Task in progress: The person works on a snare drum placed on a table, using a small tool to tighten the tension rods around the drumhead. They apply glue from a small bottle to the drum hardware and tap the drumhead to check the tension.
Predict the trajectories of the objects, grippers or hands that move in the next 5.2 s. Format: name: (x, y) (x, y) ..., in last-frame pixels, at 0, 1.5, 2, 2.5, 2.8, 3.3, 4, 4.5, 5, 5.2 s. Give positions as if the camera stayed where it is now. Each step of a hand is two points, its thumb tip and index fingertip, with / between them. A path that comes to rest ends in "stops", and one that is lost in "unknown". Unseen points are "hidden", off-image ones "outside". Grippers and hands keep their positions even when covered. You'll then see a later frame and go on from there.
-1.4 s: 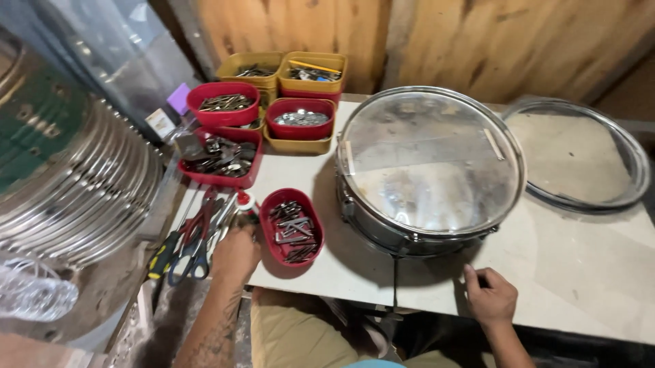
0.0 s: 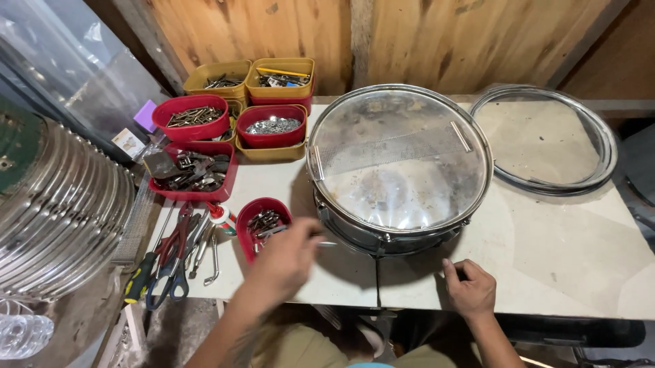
T-shaped metal drum key: (324, 243) hidden (392, 240) (389, 231) (389, 230) (389, 228) (388, 226) (389, 225) (385, 226) (393, 232)
left hand: (317, 241)/(319, 228) (391, 229)/(391, 218) (372, 243)/(392, 246) (369, 237)/(392, 229) (384, 253)/(394, 256) (388, 248)/(391, 249) (393, 236)/(385, 232) (396, 234)/(397, 226) (394, 232)/(382, 232) (404, 240)/(406, 234)

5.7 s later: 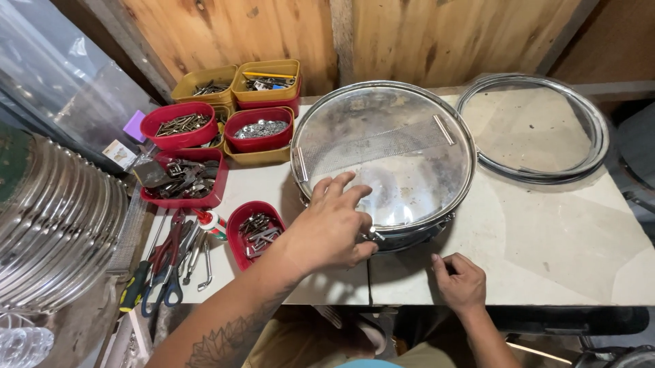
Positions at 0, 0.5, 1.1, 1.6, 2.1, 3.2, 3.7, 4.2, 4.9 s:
T-shaped metal drum key: (370, 236) hidden hidden (308, 280) stops
left hand: (376, 249)/(358, 243) (374, 242)/(368, 225) (355, 249)/(353, 244) (310, 294)/(312, 283) (280, 298)/(281, 290) (208, 276)/(208, 271) (206, 277)/(206, 273) (209, 282)/(209, 277) (201, 267)/(197, 266)
right hand: (435, 257)/(440, 272) (436, 257)/(439, 272) (438, 255)/(441, 267) (362, 282)/(373, 292) (308, 273)/(316, 271) (269, 259)/(264, 268) (253, 237)/(254, 235) (246, 232)/(256, 226) (263, 260)/(261, 259)

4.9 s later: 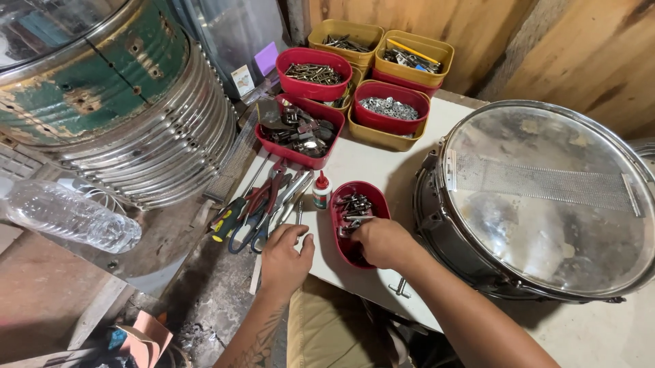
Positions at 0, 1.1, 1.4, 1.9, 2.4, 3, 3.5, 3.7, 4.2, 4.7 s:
small glue bottle with red nozzle: (321, 192) (321, 192) (321, 192) (322, 191) (317, 194) (349, 221) (351, 225) stops
left hand: (310, 233)/(308, 230) (313, 219)/(303, 202) (312, 221)/(301, 203) (326, 210)/(310, 177) (332, 205)/(313, 182) (335, 235)/(347, 210) (337, 236)/(354, 217) stops
right hand: (365, 248)/(359, 245) (377, 211)/(374, 210) (369, 232)/(371, 233) (359, 236)/(363, 247) (364, 237)/(366, 230) (399, 239)/(400, 231) stops

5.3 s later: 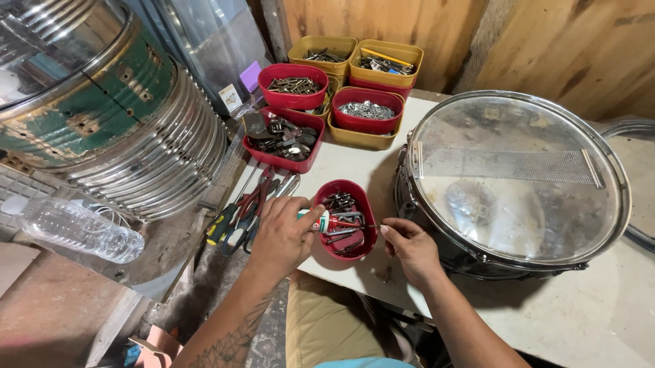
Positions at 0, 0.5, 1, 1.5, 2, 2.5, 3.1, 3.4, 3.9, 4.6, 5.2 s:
snare drum: (514, 185) (514, 185) (514, 185) (514, 185) (508, 185) (510, 191) (509, 195) (517, 191) (544, 199) (544, 200) (522, 196)
small glue bottle with red nozzle: (321, 222) (290, 230) (291, 234) stops
metal tension rod: (369, 227) (374, 229) (401, 244) (443, 230) (495, 231) (523, 238) (560, 221) (605, 196) outside (622, 225) (612, 197)
left hand: (306, 230)/(320, 212) (303, 243)/(290, 220) (312, 240)/(280, 222) (325, 253)/(311, 243) (402, 227)/(401, 211) (406, 235)/(409, 228) (430, 263)/(425, 259) (475, 282)/(463, 281) (528, 344)/(520, 302) (430, 189)/(437, 161) (416, 206)/(418, 206)
right hand: (382, 229)/(385, 221) (388, 233)/(391, 226) (421, 249)/(420, 243) (468, 237)/(470, 231) (527, 238)/(530, 231) (555, 252)/(560, 243) (590, 238)/(595, 233) (639, 210)/(639, 208) outside outside (646, 211)/(648, 208)

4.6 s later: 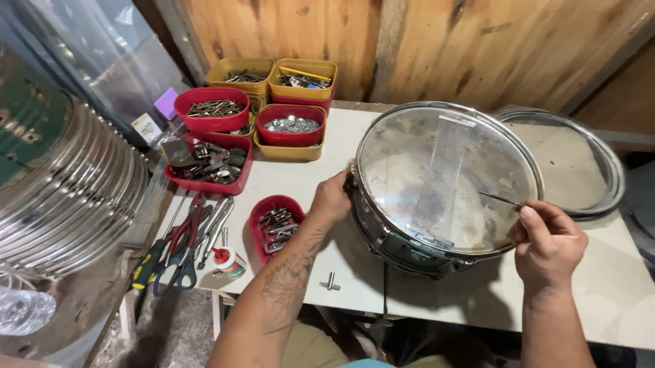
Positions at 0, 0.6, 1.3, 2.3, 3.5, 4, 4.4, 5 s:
snare drum: (446, 188) (426, 187) (413, 178) stops
metal tension rod: (500, 199) (490, 177) (456, 187) (399, 242) (390, 246) stops
left hand: (350, 193)/(353, 166) (341, 212)/(343, 211) (332, 229)/(325, 209) (365, 274)/(360, 254) (364, 276)/(358, 256) (363, 277)/(357, 257) (337, 272)/(321, 256) (251, 258)/(214, 248)
right hand: (526, 208)/(528, 205) (514, 185)/(516, 183) (480, 189)/(482, 182) (416, 241)/(413, 239) (405, 242)/(400, 240) (400, 245)/(400, 239) (394, 244)/(411, 240) (399, 241)/(409, 237)

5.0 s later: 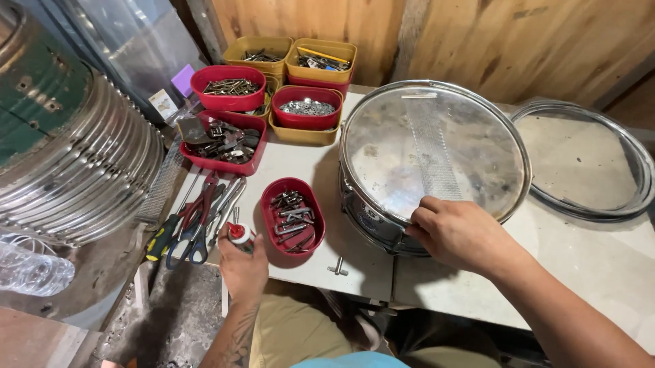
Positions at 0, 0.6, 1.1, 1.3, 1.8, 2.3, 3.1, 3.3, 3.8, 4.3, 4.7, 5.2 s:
small glue bottle with red nozzle: (242, 239) (367, 253) (371, 249) (372, 249) (373, 249) (371, 249) (244, 233) stops
left hand: (262, 239)/(226, 227) (361, 271)/(362, 237) (362, 266)/(365, 232) (363, 267)/(366, 231) (364, 267)/(367, 231) (363, 267)/(363, 231) (262, 237)/(236, 229) (264, 239)/(235, 228) (259, 234)/(229, 226) (266, 235)/(220, 221) (257, 234)/(213, 221) (267, 235)/(229, 218)
right hand: (412, 231)/(423, 227) (412, 232)/(428, 232) (413, 232)/(429, 231) (412, 231)/(428, 230) (413, 231)/(429, 229) (413, 231)/(430, 230) (402, 229)/(431, 232) (416, 230)/(429, 228) (417, 232)/(426, 229) (410, 231)/(425, 228) (401, 230)/(428, 233) (399, 234)/(425, 233)

